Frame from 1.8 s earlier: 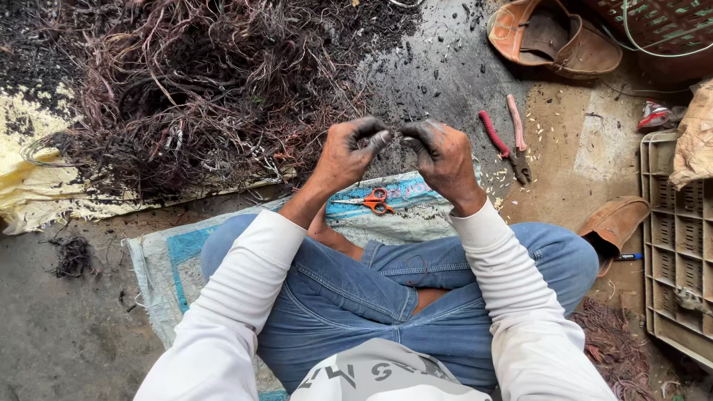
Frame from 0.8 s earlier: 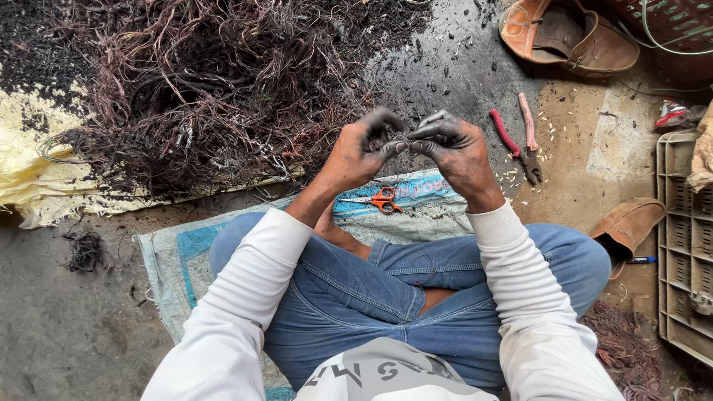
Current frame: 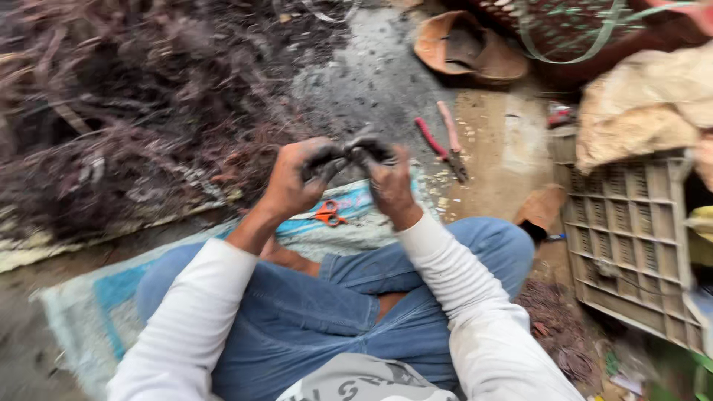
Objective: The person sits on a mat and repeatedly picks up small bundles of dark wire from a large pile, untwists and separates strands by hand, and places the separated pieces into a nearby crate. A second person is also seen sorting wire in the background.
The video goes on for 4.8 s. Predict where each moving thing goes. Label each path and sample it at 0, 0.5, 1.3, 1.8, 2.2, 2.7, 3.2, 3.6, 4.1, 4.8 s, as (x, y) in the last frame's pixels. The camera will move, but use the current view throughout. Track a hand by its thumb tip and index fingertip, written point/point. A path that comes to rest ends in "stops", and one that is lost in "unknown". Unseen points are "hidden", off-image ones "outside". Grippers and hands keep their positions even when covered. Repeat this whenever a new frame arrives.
small bundle of thin dark wire: (345, 153) (348, 155) (343, 161) (347, 167) (341, 160) (350, 168) (362, 165) (341, 164) (316, 170) (329, 191)
left hand: (344, 166)/(344, 155) (345, 169)/(345, 157) (339, 166)/(339, 166) (334, 178)/(338, 165) (337, 164)/(335, 171) (342, 172)/(342, 164) (352, 176)/(346, 158) (334, 164)/(332, 156) (289, 130)/(295, 141) (329, 161)/(332, 133)
right hand: (358, 150)/(357, 143) (360, 152)/(362, 145) (360, 162)/(346, 151) (360, 165)/(354, 169) (355, 166)/(351, 159) (359, 163)/(356, 166) (367, 154)/(363, 161) (347, 166)/(341, 167) (333, 182)/(334, 177) (332, 204)/(329, 196)

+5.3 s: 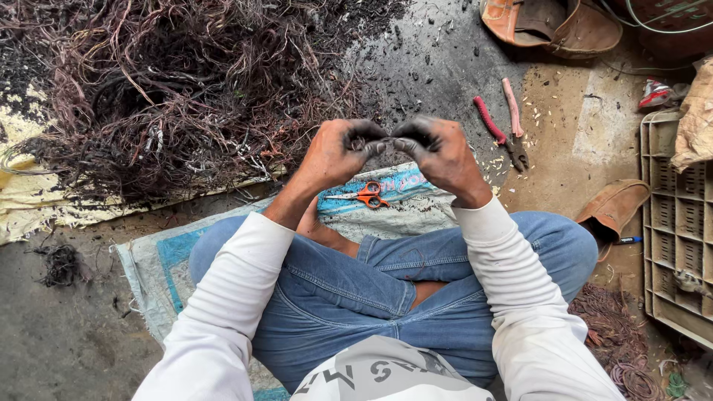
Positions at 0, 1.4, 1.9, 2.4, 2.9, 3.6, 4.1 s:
right hand: (395, 144)/(395, 137) (396, 137)/(401, 131) (541, 82)/(543, 71) (404, 145)/(401, 134) (407, 143)/(413, 132) (403, 138)/(408, 131) (397, 142)/(401, 139)

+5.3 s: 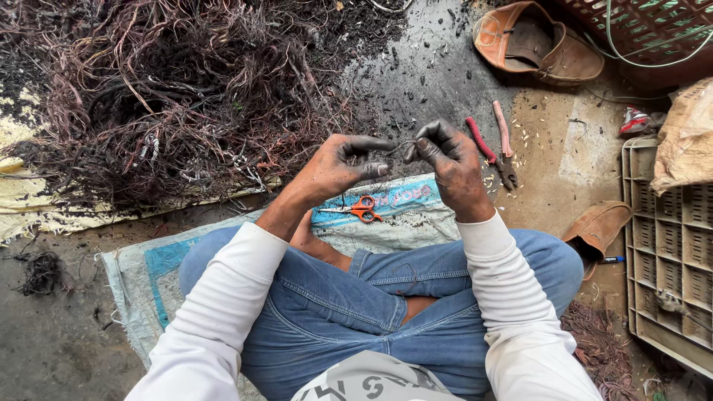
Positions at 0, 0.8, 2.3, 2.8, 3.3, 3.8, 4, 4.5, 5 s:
small bundle of thin dark wire: (401, 145) (392, 149) (389, 135) (381, 139) (371, 149) (386, 140) (390, 144) (399, 138) (393, 140)
left hand: (385, 175)/(392, 149) (377, 149)/(378, 144) (383, 141)/(381, 131) (372, 132)/(371, 129) (365, 117)/(361, 103) (373, 145)/(375, 136) (378, 145)/(378, 137) (381, 136)/(379, 116) (380, 144)/(387, 125)
right hand: (420, 141)/(417, 142) (414, 147)/(407, 147) (395, 142)/(391, 139) (389, 145)/(386, 138) (377, 165)/(375, 161) (397, 147)/(396, 143) (396, 148)/(394, 149) (408, 143)/(413, 133) (393, 143)/(395, 144)

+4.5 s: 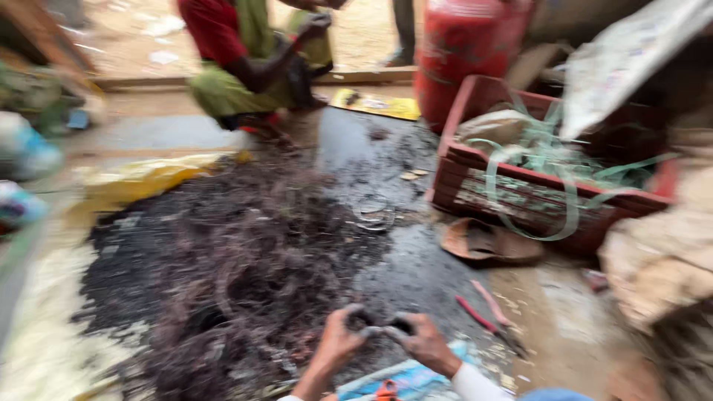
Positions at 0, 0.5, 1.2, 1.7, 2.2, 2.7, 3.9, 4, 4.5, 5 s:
small bundle of thin dark wire: (381, 327) (377, 330) (372, 334) (369, 328) (376, 327) (371, 330) (375, 333) (374, 332) (366, 346) (372, 346)
left hand: (369, 328)/(365, 314) (368, 334)/(370, 318) (364, 325)/(359, 314) (362, 326)/(368, 320) (368, 338)/(368, 337) (368, 338)/(369, 334) (369, 337)/(369, 327) (369, 337)/(368, 329) (348, 317)/(347, 318) (347, 312)/(350, 316)
right hand: (387, 329)/(389, 321) (378, 332)/(380, 334) (378, 332)/(377, 322) (384, 333)/(376, 329) (388, 321)/(385, 318) (373, 335)/(369, 322) (385, 329)/(380, 328) (383, 333)/(381, 330) (369, 347)/(371, 349) (385, 332)/(382, 329)

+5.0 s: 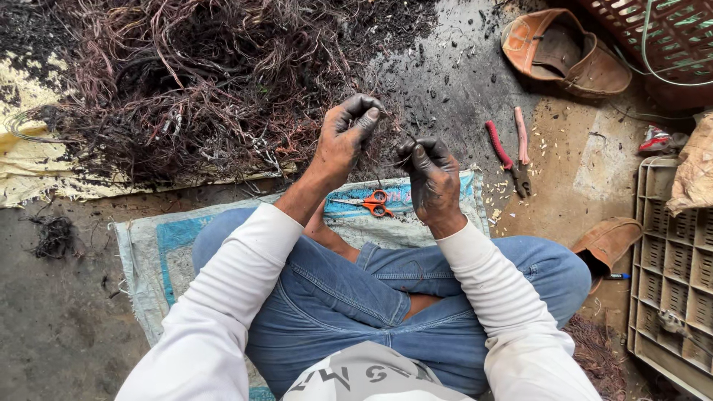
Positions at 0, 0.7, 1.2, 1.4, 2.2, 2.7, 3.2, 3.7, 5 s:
small bundle of thin dark wire: (399, 159) (410, 137) (410, 143) (412, 141) (414, 147) (410, 145) (401, 150) (400, 153) (408, 152)
left hand: (378, 112)/(380, 118) (400, 141)/(403, 123) (410, 163)/(396, 147) (411, 164)/(400, 145) (407, 159)/(410, 150) (405, 164)/(402, 167) (395, 155)/(394, 147) (391, 158)/(397, 150) (403, 155)/(394, 147)
right hand: (419, 148)/(417, 143) (420, 145)/(417, 138) (422, 141)/(421, 137) (423, 139)/(421, 134) (427, 140)/(418, 139) (418, 142)/(420, 143) (404, 148)/(410, 142) (396, 160)/(407, 151) (409, 158)/(417, 150)

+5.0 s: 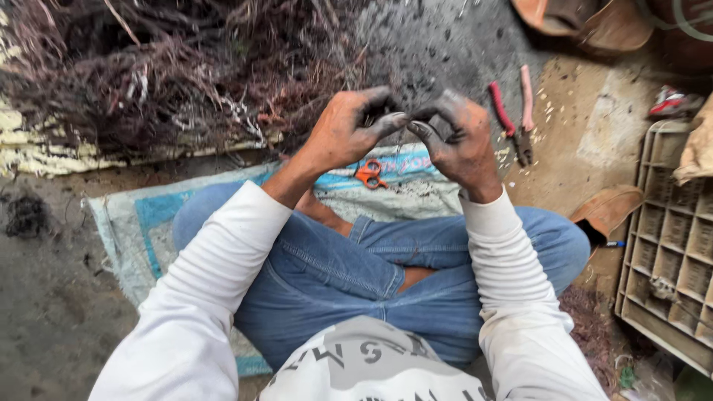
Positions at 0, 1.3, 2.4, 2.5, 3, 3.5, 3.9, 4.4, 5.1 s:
left hand: (403, 122)/(393, 114) (413, 139)/(409, 119) (396, 113)/(395, 111) (394, 110)/(392, 110) (393, 105)/(391, 93) (400, 117)/(401, 104) (400, 121)/(399, 111) (395, 115)/(402, 92) (395, 121)/(399, 112)
right hand: (408, 125)/(418, 117) (401, 129)/(417, 122) (414, 122)/(418, 106) (417, 118)/(422, 109) (417, 112)/(416, 107) (415, 114)/(411, 107) (409, 122)/(405, 118) (413, 120)/(411, 114) (405, 121)/(410, 120)

